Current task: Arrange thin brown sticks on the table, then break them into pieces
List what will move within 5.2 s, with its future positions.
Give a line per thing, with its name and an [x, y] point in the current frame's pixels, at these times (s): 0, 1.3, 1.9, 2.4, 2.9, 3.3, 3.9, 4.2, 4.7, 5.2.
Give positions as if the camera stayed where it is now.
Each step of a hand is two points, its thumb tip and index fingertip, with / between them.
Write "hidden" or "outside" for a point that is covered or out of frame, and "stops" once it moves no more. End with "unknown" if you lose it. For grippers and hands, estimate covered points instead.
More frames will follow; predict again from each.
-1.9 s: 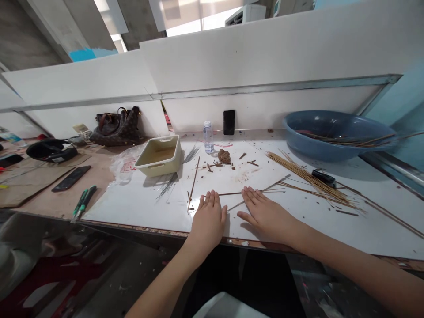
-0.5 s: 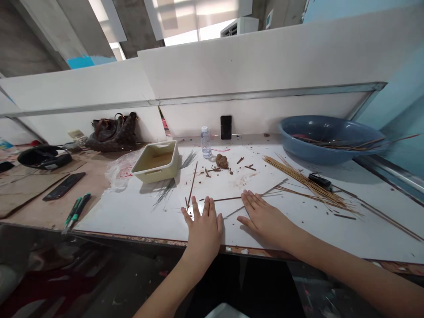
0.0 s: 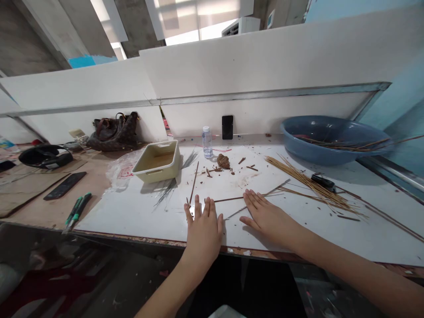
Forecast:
left hand: [219, 214]/[214, 199] [234, 219]/[228, 203] [232, 217]/[224, 201] [230, 220]/[222, 203] [227, 222]/[221, 205] [226, 213]/[218, 198] [224, 220]/[216, 202] [224, 203]/[214, 190] [220, 205]/[216, 193] [220, 206]/[215, 194]
right hand: [240, 218]/[241, 194] [237, 230]/[238, 201] [239, 226]/[239, 200] [240, 227]/[240, 202] [239, 228]/[242, 201] [237, 220]/[241, 196] [240, 228]/[242, 200] [238, 210]/[239, 189] [239, 214]/[240, 192] [239, 214]/[241, 193]

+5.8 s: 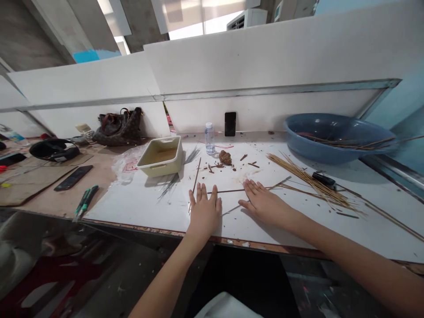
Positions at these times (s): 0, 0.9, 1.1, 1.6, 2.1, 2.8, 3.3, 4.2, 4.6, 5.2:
left hand: [218, 200]/[215, 187] [215, 187]/[219, 175] [235, 200]/[234, 185] [234, 206]/[231, 192] [225, 204]/[221, 191] [220, 199]/[215, 188] [216, 199]/[214, 186] [208, 196]/[213, 199] [202, 190]/[207, 194] [244, 202]/[239, 190]
right hand: [239, 204]/[241, 185] [242, 207]/[242, 187] [243, 206]/[239, 186] [236, 215]/[236, 193] [238, 215]/[239, 193] [237, 204]/[238, 185] [239, 204]/[240, 183] [249, 215]/[247, 192] [248, 214]/[248, 192] [248, 205]/[247, 187]

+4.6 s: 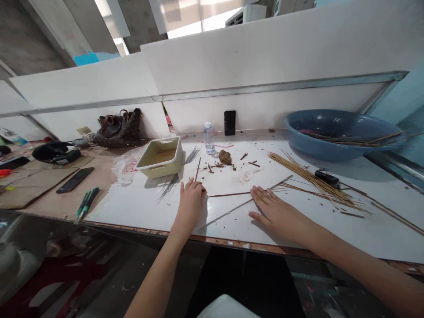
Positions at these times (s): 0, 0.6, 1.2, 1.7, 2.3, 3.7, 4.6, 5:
thin brown coated stick: [233, 194] [238, 191] [239, 190] [239, 188] [239, 188] [236, 187] stops
left hand: [202, 190]/[207, 194] [244, 202]/[240, 190] [238, 198]/[232, 186] [235, 197]/[229, 185] [234, 195]/[225, 184] [233, 196]/[224, 183] [230, 195]/[221, 185] [229, 199]/[220, 187]
right hand: [248, 214]/[248, 192] [249, 205]/[248, 187] [240, 204]/[241, 185] [239, 204]/[242, 184] [239, 200]/[242, 182] [233, 201]/[237, 185] [237, 202]/[239, 184] [240, 205]/[240, 187]

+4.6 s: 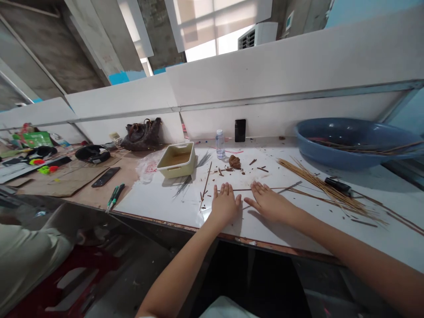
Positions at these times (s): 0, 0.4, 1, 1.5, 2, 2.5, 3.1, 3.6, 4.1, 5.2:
left hand: [239, 196]/[231, 186] [237, 199]/[230, 189] [234, 192]/[228, 184] [231, 194]/[227, 184] [227, 196]/[227, 185] [227, 198]/[225, 187] [227, 196]/[225, 185] [231, 222]/[232, 213] [214, 194]/[218, 195] [217, 191]/[215, 194]
right hand: [245, 203]/[248, 187] [248, 206]/[249, 190] [246, 198]/[250, 183] [249, 198]/[250, 183] [249, 199]/[250, 185] [250, 202]/[251, 187] [250, 197]/[251, 184] [259, 217]/[258, 196] [272, 198]/[263, 190] [284, 193]/[282, 196]

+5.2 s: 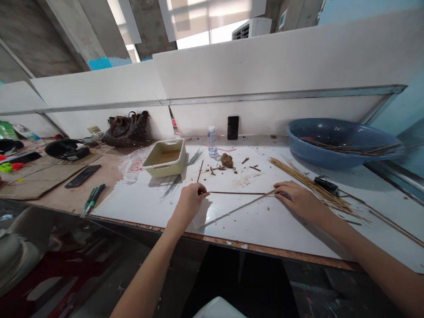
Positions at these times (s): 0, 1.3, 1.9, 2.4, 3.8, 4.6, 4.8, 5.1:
thin brown coated stick: [238, 193] [254, 192] [249, 177] [205, 182] [194, 179] [186, 176] stops
thin brown coated stick: [199, 174] [199, 174] [199, 174] [199, 174] [184, 177] stops
left hand: [208, 192]/[206, 195] [219, 183]/[218, 182] [211, 183]/[213, 183] [182, 196]/[187, 194] [181, 196]/[177, 207] [180, 201]/[178, 198] unknown
right hand: [276, 193]/[274, 195] [301, 203]/[298, 203] [276, 217]/[275, 218] [206, 203]/[207, 198] [186, 200]/[184, 196] [171, 192]/[179, 186] [172, 198]/[173, 194] unknown

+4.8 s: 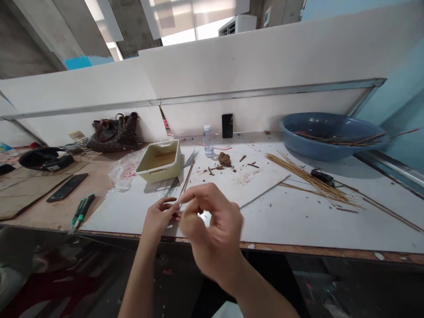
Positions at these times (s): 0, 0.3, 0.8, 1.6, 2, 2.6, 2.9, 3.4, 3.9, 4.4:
short brown stick piece: [253, 165] [253, 165] [253, 165] [255, 164] [255, 167] [256, 179] stops
short brown stick piece: [243, 158] [243, 158] [243, 158] [243, 158] [243, 158] [243, 158] [241, 159] [229, 171] hidden hidden

